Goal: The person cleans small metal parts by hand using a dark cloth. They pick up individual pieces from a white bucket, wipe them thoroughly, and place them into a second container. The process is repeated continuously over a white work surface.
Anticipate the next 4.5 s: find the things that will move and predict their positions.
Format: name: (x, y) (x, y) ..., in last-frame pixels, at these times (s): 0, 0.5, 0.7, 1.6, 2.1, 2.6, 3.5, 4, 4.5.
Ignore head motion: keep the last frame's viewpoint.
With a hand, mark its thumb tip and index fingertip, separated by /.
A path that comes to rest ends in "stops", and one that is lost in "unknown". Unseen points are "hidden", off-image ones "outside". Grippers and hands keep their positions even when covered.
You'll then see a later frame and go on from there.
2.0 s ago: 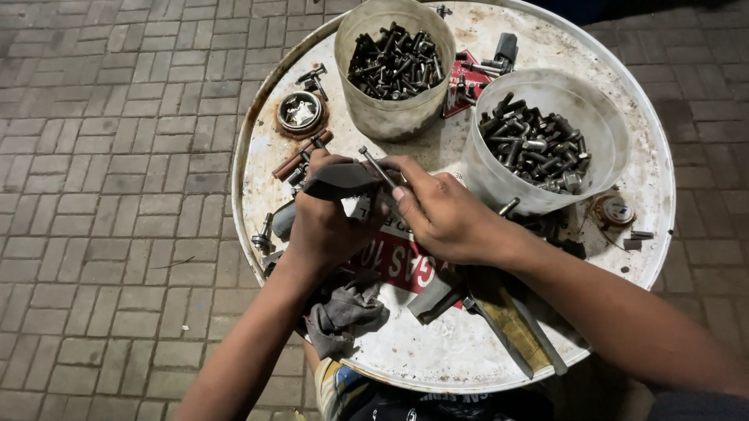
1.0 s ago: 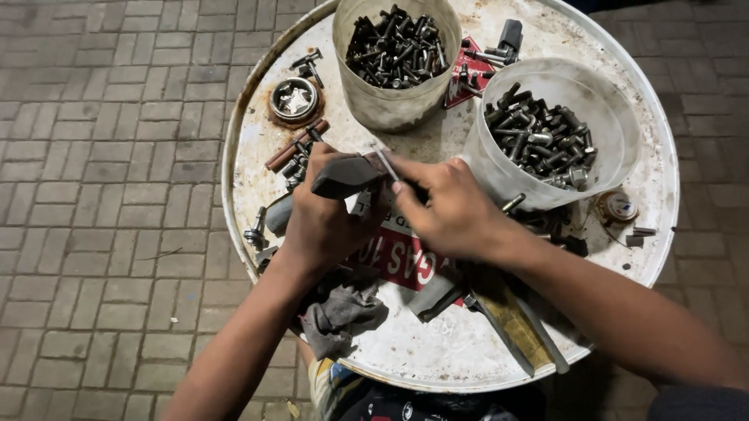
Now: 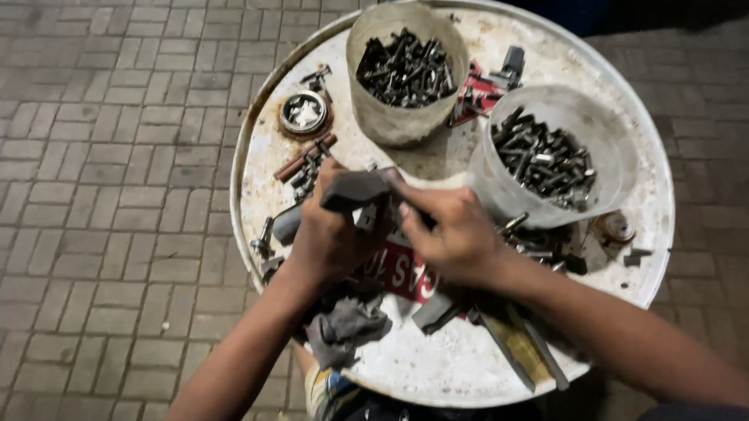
dark abrasive cloth: (355, 189) (351, 181) (351, 182) (351, 181) (352, 180) (346, 177) (352, 181) (348, 182) (354, 187)
long thin metal bolt: (391, 187) (391, 182) (399, 179) (391, 181) (401, 178) (395, 176) (397, 172) (394, 179) (399, 182)
left hand: (392, 190)/(367, 176) (393, 187)/(368, 176) (394, 192)/(370, 173) (397, 186)/(373, 177) (391, 185)/(370, 180) (389, 194)/(366, 185) (392, 189)/(355, 159) (392, 182)/(371, 179) (396, 195)/(390, 179)
right hand: (404, 209)/(386, 182) (397, 208)/(378, 176) (402, 200)/(383, 171) (403, 205)/(383, 180) (404, 201)/(383, 180) (406, 206)/(388, 183) (407, 201)/(387, 175) (399, 218)/(373, 186) (412, 184)/(397, 165)

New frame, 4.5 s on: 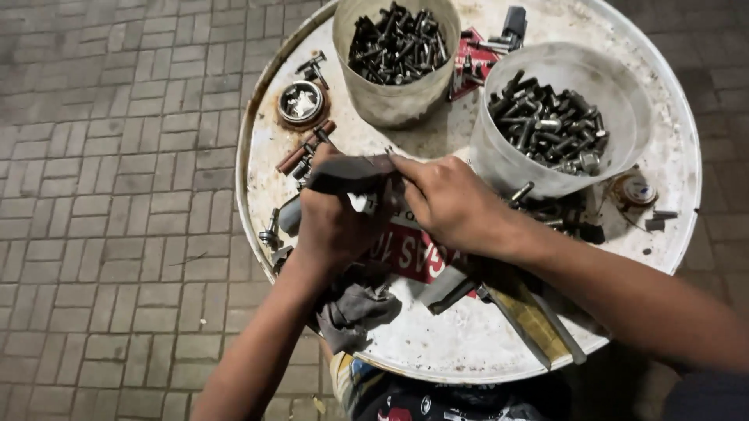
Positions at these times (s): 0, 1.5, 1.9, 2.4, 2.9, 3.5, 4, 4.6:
dark abrasive cloth: (346, 174) (343, 170) (349, 175) (353, 175) (363, 171) (344, 173) (328, 172) (329, 172)
long thin metal bolt: (398, 166) (395, 154) (382, 161) (400, 165) (400, 160) (388, 149) (410, 139) (405, 144)
left hand: (390, 179)/(382, 164) (391, 174)/(364, 165) (391, 177)/(366, 165) (390, 183)/(355, 153) (392, 182)/(365, 162) (381, 179)/(361, 163) (379, 175)/(362, 171) (379, 177)/(354, 165)
right hand: (410, 167)/(394, 148) (410, 191)/(413, 192) (401, 195)/(403, 194) (407, 180)/(419, 184) (406, 187)/(418, 200) (402, 177)/(388, 190) (417, 165)/(398, 168) (411, 169)/(392, 175)

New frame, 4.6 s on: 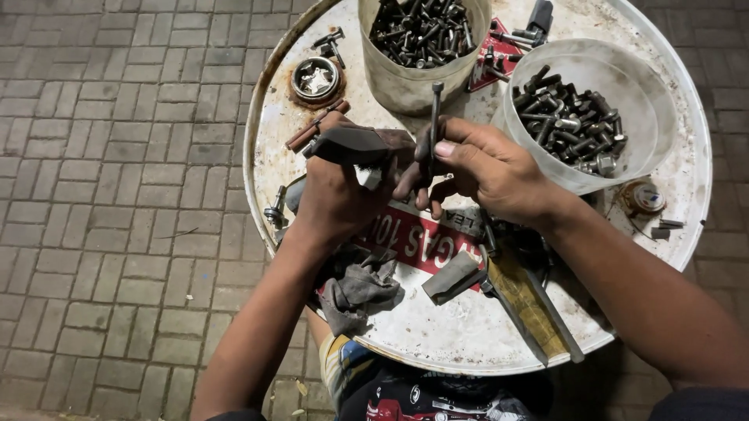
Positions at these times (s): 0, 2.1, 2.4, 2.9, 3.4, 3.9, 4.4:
dark abrasive cloth: (353, 145) (359, 141) (363, 134) (358, 132) (361, 138) (368, 138) (356, 136)
long thin metal bolt: (434, 123) hidden (416, 93) (410, 124) (396, 127) (410, 132) (411, 130)
left hand: (404, 155)/(379, 140) (407, 153)/(391, 136) (407, 142)/(393, 139) (400, 135)/(389, 130) (404, 140)/(390, 136) (409, 144)/(392, 139) (399, 147)/(392, 121)

